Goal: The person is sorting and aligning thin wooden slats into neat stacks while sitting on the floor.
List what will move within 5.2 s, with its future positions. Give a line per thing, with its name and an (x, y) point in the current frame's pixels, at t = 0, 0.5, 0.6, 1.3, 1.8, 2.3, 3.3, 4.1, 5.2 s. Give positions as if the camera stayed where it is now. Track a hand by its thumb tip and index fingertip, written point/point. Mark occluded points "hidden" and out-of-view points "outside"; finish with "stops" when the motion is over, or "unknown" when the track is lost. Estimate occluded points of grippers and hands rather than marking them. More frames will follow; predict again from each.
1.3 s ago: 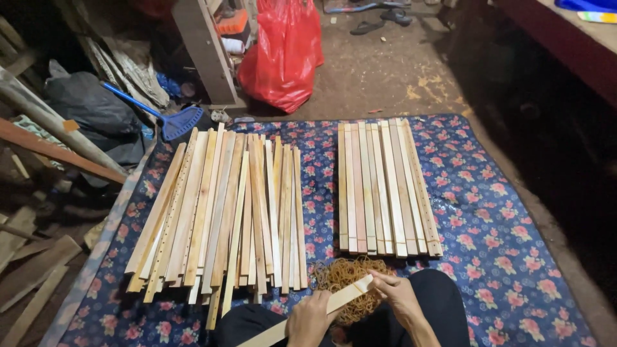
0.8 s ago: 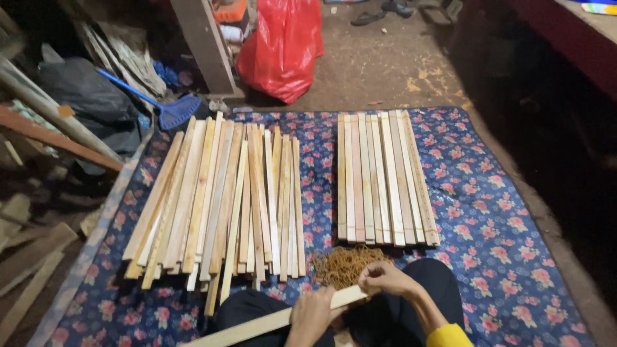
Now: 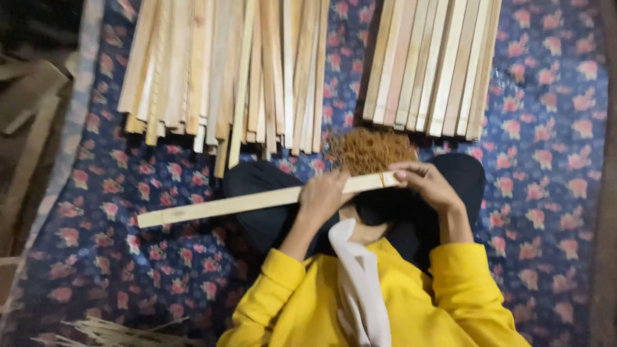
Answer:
banded bundle of pale wooden slats: (270, 199) (275, 197) (271, 196) (438, 11) (463, 4) (440, 50) stops
pile of tan rubber bands: (370, 154) (370, 154) (370, 154) (370, 154) (370, 154) (370, 154) (370, 154) (348, 154) (360, 152)
left hand: (351, 193)/(343, 180) (356, 202)/(346, 188) (357, 204)/(345, 190) (419, 102)/(433, 79) (423, 104)/(427, 85) (322, 161)/(324, 157) (253, 196)/(266, 180) (319, 131)/(325, 128) unknown
right hand: (396, 176)/(391, 167) (381, 202)/(381, 182) (378, 206)/(379, 187) (417, 124)/(427, 109) (427, 93)/(433, 93) (369, 161)/(373, 148) (394, 145)/(398, 138) (353, 160)/(361, 144) (354, 215)/(370, 214)

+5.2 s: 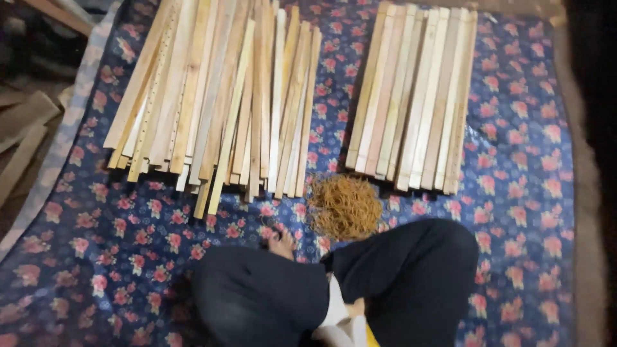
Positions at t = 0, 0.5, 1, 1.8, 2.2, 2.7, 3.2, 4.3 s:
pile of tan rubber bands: (345, 206) (345, 206) (345, 206) (345, 206) (338, 241) (320, 246) (326, 256) (333, 267)
right hand: (336, 292)/(353, 291) (250, 219)/(272, 213) (251, 249)/(250, 225) (450, 246)/(451, 247) (354, 224)/(375, 218) (334, 260)/(341, 249) (304, 219)/(306, 201) (330, 260)/(331, 245)

